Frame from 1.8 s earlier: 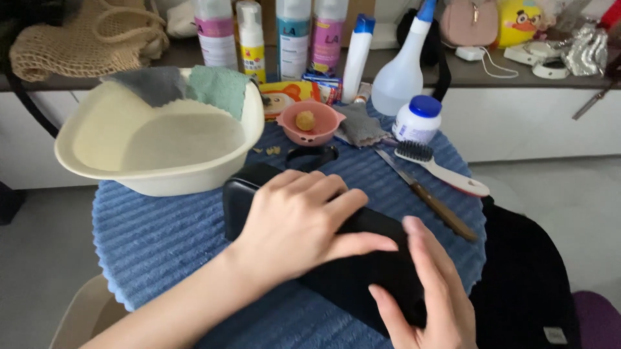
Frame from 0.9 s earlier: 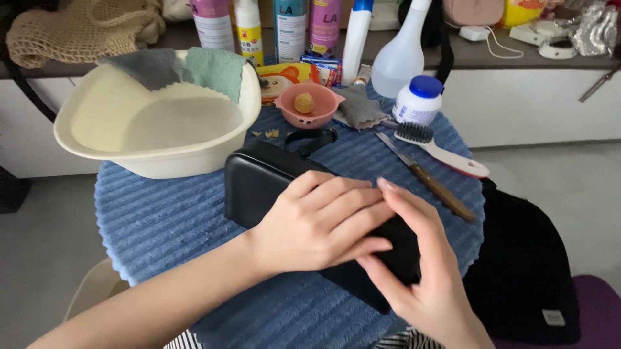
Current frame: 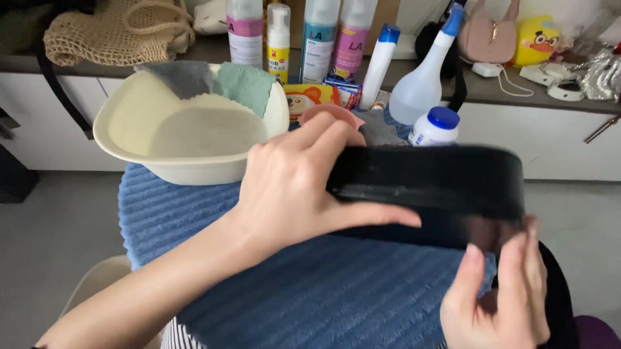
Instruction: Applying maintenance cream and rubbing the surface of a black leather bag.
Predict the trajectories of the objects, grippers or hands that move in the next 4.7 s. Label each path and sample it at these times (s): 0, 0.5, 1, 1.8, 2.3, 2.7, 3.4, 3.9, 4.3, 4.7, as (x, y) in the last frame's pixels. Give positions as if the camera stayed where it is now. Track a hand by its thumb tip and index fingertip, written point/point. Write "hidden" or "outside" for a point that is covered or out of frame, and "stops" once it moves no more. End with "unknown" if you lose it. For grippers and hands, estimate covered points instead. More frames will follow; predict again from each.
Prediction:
black leather bag with gold clasp and strap: (408, 194) (399, 143) (393, 176) (416, 213) (422, 221) (416, 233) (425, 243) (414, 224) (410, 213) (412, 209)
left hand: (410, 228)/(352, 148) (395, 145)/(343, 113) (378, 181)/(395, 112) (352, 233)/(349, 195) (355, 247)/(341, 202) (340, 257)/(344, 215) (330, 256)/(341, 246) (356, 248)/(350, 213) (372, 228)/(365, 175) (406, 177)/(408, 164)
right hand: (480, 244)/(513, 234) (433, 150)/(496, 102) (432, 84)/(420, 105) (353, 202)/(361, 166) (338, 203)/(349, 162) (381, 216)/(369, 171) (222, 269)/(228, 196) (406, 223)/(383, 175) (434, 184)/(418, 184) (395, 202)/(407, 182)

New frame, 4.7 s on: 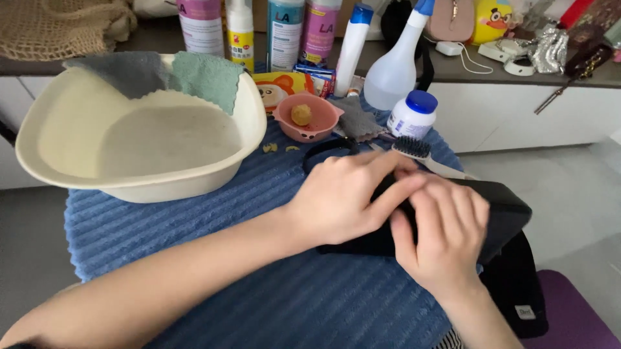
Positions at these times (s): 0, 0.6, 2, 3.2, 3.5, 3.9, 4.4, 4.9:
black leather bag with gold clasp and strap: (417, 213) (397, 212) (352, 217) (361, 220) stops
left hand: (417, 183)/(411, 166) (392, 191)/(374, 168) (333, 326)/(348, 262) (361, 345)/(359, 225) (365, 340)/(391, 230) (369, 334)/(397, 233) (366, 325)/(395, 236) (366, 325)/(395, 237)
right hand: (399, 207)/(408, 183) (401, 182)/(419, 169) (391, 285)/(387, 208) (399, 292)/(416, 212) outside/(400, 269) (417, 321)/(427, 283) (421, 311)/(426, 290) (416, 308)/(421, 291)

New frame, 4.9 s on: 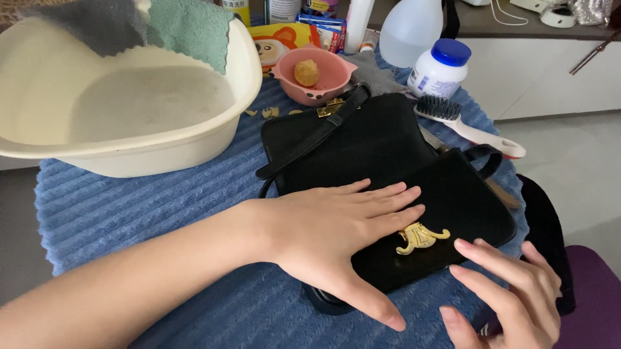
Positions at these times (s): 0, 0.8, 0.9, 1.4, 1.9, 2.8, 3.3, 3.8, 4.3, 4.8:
left hand: (392, 321)/(424, 209) (392, 316)/(424, 210) (395, 308)/(419, 206) (400, 279)/(394, 190) (377, 204)/(337, 144) (380, 207)/(343, 147) (355, 179)/(310, 122) (366, 200)/(341, 150) (356, 174)/(324, 128) (388, 200)/(378, 157)
right hand: (450, 293)/(454, 273) (428, 287)/(435, 252) (425, 286)/(426, 255) (424, 232)/(410, 194) (366, 175)/(347, 138) (360, 139)/(386, 112) (361, 178)/(338, 178) (359, 174)/(348, 154) (371, 149)/(389, 123) (373, 143)/(396, 129)

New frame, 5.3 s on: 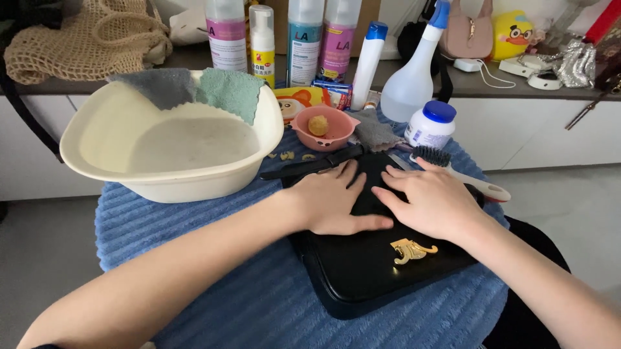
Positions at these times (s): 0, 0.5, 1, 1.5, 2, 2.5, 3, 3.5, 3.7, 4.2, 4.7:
left hand: (385, 225)/(362, 179) (384, 230)/(380, 185) (376, 228)/(396, 202) (389, 254)/(393, 208) (342, 254)/(353, 240) (413, 324)/(401, 216) (361, 329)/(363, 239) (425, 223)/(423, 207) (399, 215)/(390, 184) (386, 224)/(326, 183) (394, 252)/(378, 219)
right hand: (378, 190)/(384, 174) (420, 228)/(392, 200) (454, 237)/(433, 228) (407, 245)/(388, 201) (437, 228)/(413, 232) (441, 229)/(421, 231) (446, 219)/(432, 231) (440, 221)/(427, 232) (443, 220)/(425, 228) (440, 222)/(419, 219) (399, 234)/(379, 201)

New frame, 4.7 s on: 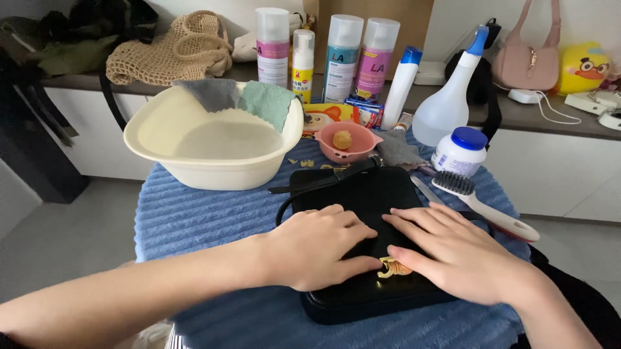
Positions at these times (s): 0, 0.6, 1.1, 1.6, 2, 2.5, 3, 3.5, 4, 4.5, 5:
black leather bag with gold clasp and strap: (374, 240) (375, 237) (394, 229) (372, 215) (356, 218) (340, 215) (350, 232) (340, 222) (349, 214) (338, 211) (332, 223)
left hand: (378, 264)/(375, 233) (317, 197)/(304, 185) (325, 167)/(321, 136) (392, 131)/(408, 103) (398, 155)/(411, 126) (345, 234)/(357, 158) (325, 258)/(335, 259) (348, 138)/(369, 156) (337, 152)/(343, 175) (338, 168)/(284, 176) (317, 173)/(335, 160)
right hand: (391, 250)/(383, 217) (395, 236)/(393, 219) (500, 209)/(491, 248) (411, 200)/(399, 200) (306, 167)/(301, 156) (425, 79)/(404, 150) (409, 88)/(377, 99) (367, 137)/(374, 81) (399, 143)/(383, 108) (346, 160)/(345, 152) (352, 163)/(346, 151)

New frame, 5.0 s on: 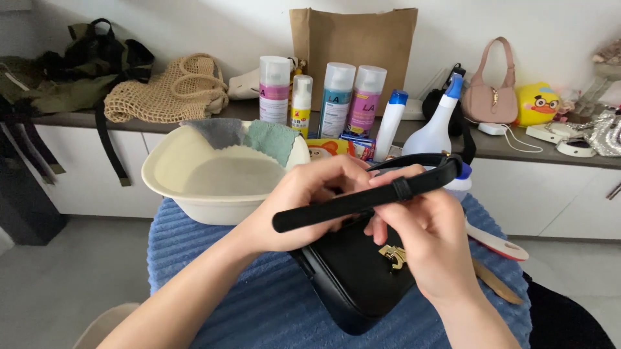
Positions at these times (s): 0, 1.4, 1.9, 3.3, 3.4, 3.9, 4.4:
black leather bag with gold clasp and strap: (359, 254) (364, 279) (360, 268) (356, 256) (353, 255) (349, 252) (344, 247)
left hand: (346, 208)/(365, 197) (398, 284)/(356, 255) (389, 238)/(359, 268) (410, 235)/(399, 207) (411, 257)/(407, 226) (388, 236)/(395, 220) (359, 163)/(339, 201)
right hand: (377, 198)/(371, 188) (431, 179)/(413, 201) (504, 180)/(453, 177) (425, 118)/(413, 120) (414, 125)/(411, 126) (388, 143)/(360, 139) (353, 201)/(352, 153)

